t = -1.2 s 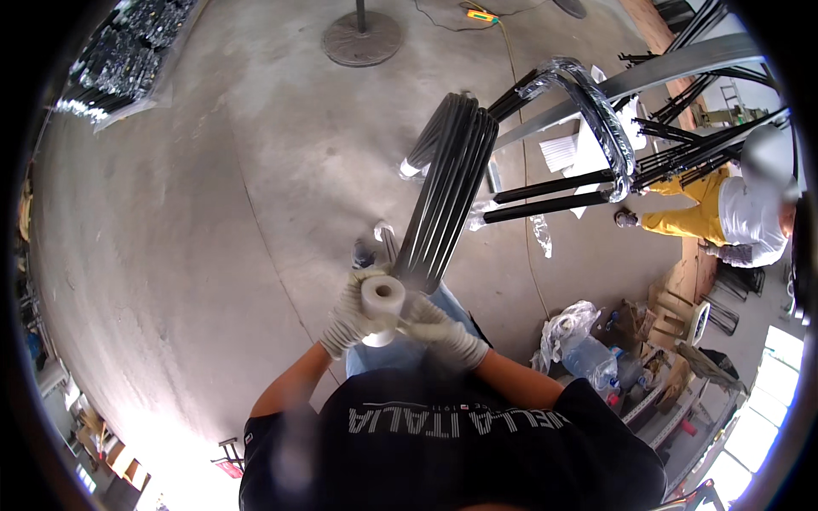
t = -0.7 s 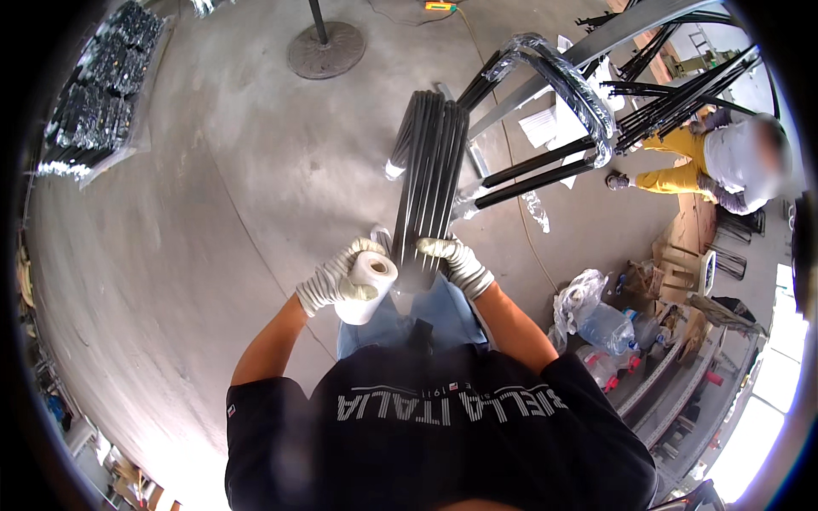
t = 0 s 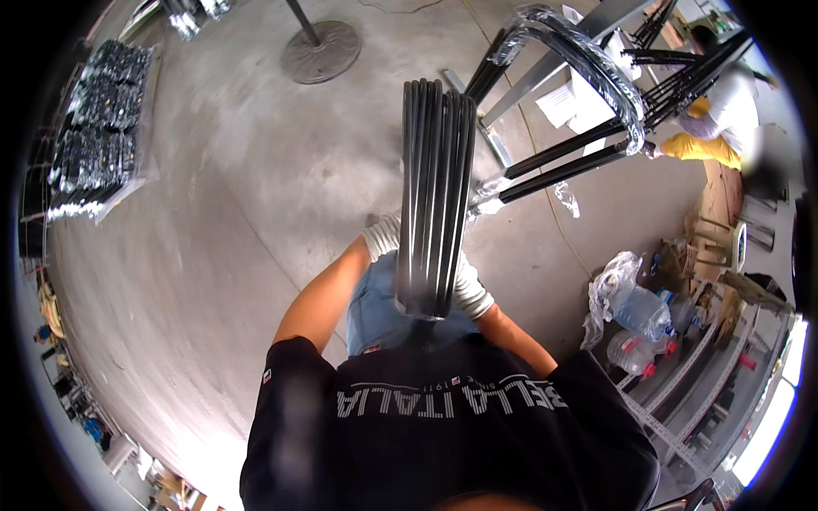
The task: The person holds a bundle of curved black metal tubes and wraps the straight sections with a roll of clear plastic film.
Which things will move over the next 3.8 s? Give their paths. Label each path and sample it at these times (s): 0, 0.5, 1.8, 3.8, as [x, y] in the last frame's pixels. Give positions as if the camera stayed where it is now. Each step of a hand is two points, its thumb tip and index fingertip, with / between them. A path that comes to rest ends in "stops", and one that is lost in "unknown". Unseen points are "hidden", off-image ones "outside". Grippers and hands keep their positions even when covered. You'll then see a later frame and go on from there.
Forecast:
roll of clear plastic film: [448, 304] [522, 286] [443, 354] [409, 308]
bundle of curved black metal tubes: [435, 192] [465, 204] [507, 250] [507, 250]
left hand: [436, 235]/[440, 205] [456, 211]/[492, 217] [402, 349]/[401, 312] [397, 354]/[388, 287]
right hand: [434, 257]/[437, 231] [548, 299]/[499, 259] [441, 361]/[430, 319] [387, 318]/[424, 296]

